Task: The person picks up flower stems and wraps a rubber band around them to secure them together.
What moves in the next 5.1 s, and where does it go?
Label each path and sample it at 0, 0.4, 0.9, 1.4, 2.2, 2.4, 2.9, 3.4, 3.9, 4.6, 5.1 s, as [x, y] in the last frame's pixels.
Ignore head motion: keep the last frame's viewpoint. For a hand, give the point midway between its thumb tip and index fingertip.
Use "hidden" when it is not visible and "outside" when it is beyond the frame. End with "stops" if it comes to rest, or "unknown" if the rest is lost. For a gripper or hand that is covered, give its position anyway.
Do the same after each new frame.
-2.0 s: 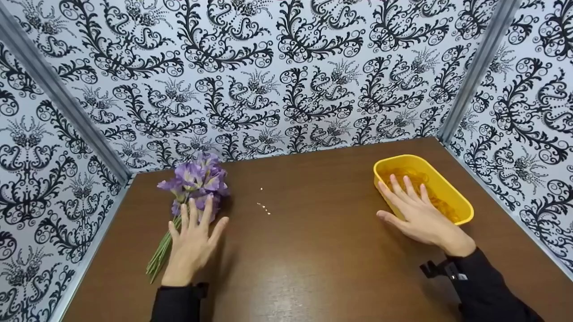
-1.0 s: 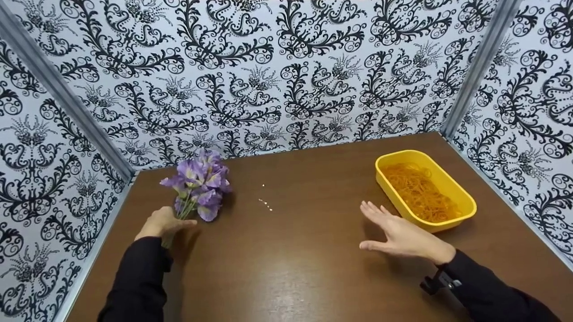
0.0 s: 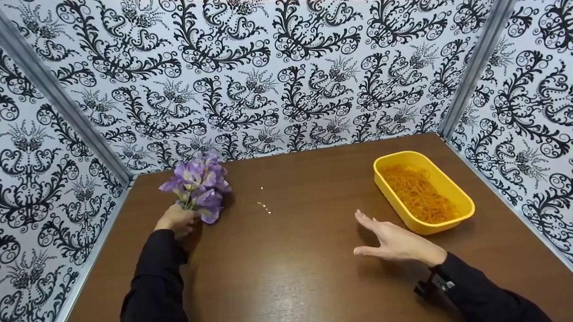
bunch of purple flowers with green stems: [192, 197] [192, 193] [212, 189] [240, 187] [281, 183] [283, 184] [291, 192] [282, 201] [276, 203] [264, 200] [264, 201]
left hand: [198, 219] [205, 213] [225, 204] [252, 197] [297, 194] [300, 196] [306, 200] [300, 208] [290, 214] [277, 210] [278, 210]
right hand: [357, 234] [358, 235] [350, 237] [332, 243] [309, 250] [307, 249] [315, 247] [314, 256] [309, 266] [340, 233] [398, 193]

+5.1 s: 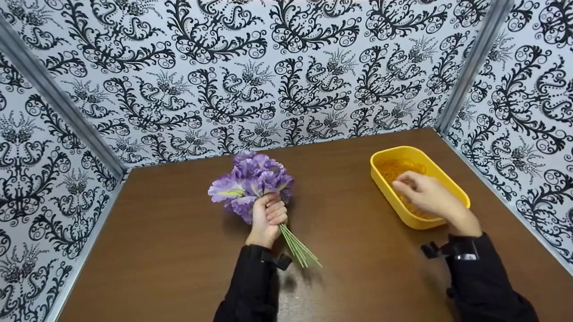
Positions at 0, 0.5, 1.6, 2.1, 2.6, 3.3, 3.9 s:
orange rubber band: hidden hidden hidden [418, 181] [417, 179] [380, 203] [341, 257]
right hand: [395, 188] [407, 189] [417, 185] [422, 173] [422, 167] [382, 189] [335, 246]

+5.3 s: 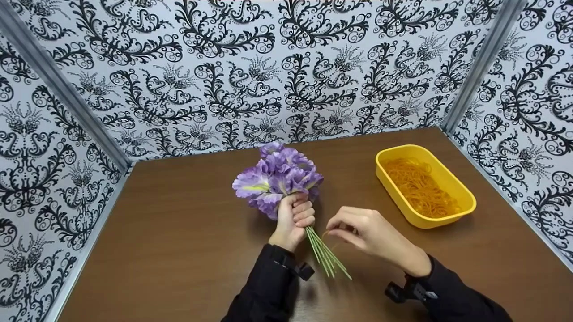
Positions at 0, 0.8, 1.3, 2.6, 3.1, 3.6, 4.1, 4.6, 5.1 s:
bunch of purple flowers with green stems: [286, 191] [283, 188] [252, 187] [261, 188] [286, 188] [283, 189] [264, 192] [252, 194] [255, 195]
orange rubber band: [322, 241] [332, 226] [310, 223] [330, 221] [340, 222] [327, 237] [317, 240] [316, 247] [325, 241]
left hand: [301, 203] [300, 199] [268, 191] [284, 196] [302, 201] [300, 201] [285, 198] [275, 197] [279, 199]
right hand: [330, 234] [346, 212] [317, 233] [343, 212] [358, 193] [327, 222] [307, 270] [323, 282] [335, 266]

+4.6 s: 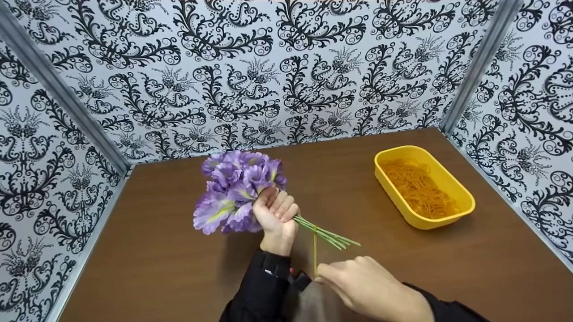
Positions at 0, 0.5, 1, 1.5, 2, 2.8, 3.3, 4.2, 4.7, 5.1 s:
bunch of purple flowers with green stems: [251, 196] [253, 197] [270, 193] [276, 194] [260, 198] [246, 196] [250, 194] [257, 198] [246, 199] [246, 199]
orange rubber band: [315, 249] [324, 243] [341, 230] [337, 235] [325, 240] [314, 242] [322, 233] [323, 230] [314, 233] [316, 235]
left hand: [273, 199] [278, 201] [292, 202] [297, 205] [282, 203] [270, 200] [277, 201] [279, 200] [269, 200] [270, 200]
right hand: [322, 285] [334, 268] [357, 214] [338, 213] [308, 262] [319, 275] [338, 247] [322, 235] [313, 255] [329, 256]

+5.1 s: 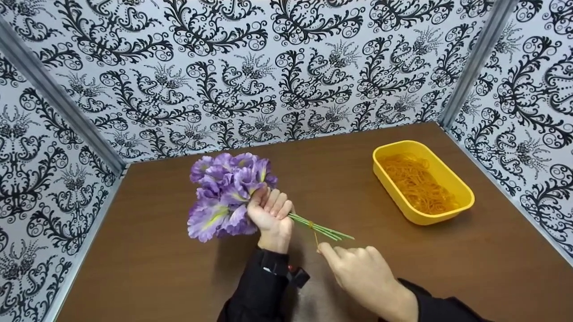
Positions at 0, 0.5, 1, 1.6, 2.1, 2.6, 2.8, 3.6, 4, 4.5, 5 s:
bunch of purple flowers with green stems: [243, 198] [243, 197] [242, 194] [245, 193] [257, 188] [280, 191] [269, 192] [264, 194] [264, 193] [270, 190] [279, 187]
orange rubber band: [314, 233] [317, 232] [319, 233] [321, 234] [326, 240] [336, 253] [330, 246] [327, 240] [327, 239] hidden hidden
left hand: [267, 198] [267, 199] [267, 197] [271, 198] [282, 199] [300, 205] [294, 202] [289, 200] [290, 201] [295, 201] [302, 201]
right hand: [328, 254] [332, 252] [341, 256] [344, 257] [346, 254] [334, 249] [331, 247] [329, 245] [327, 249] [328, 253] [327, 257]

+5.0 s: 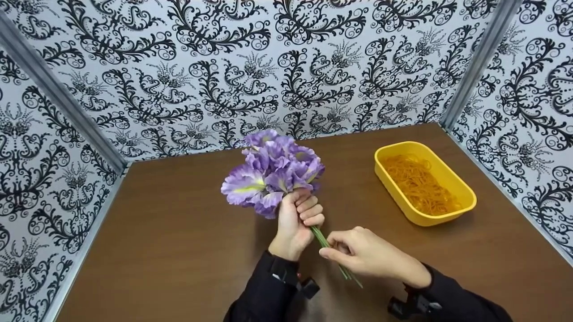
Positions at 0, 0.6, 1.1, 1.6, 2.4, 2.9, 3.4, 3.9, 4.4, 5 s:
bunch of purple flowers with green stems: [281, 187] [288, 182] [306, 172] [321, 161] [322, 166] [324, 167] [324, 168] [324, 175] [320, 187] hidden
left hand: [304, 201] [309, 200] [322, 194] [333, 192] [331, 205] [329, 206] [330, 214] [330, 219] [330, 233] unknown
right hand: [329, 258] [326, 260] [327, 251] [333, 235] [334, 232] [334, 230] [334, 230] [332, 232] [334, 245] unknown

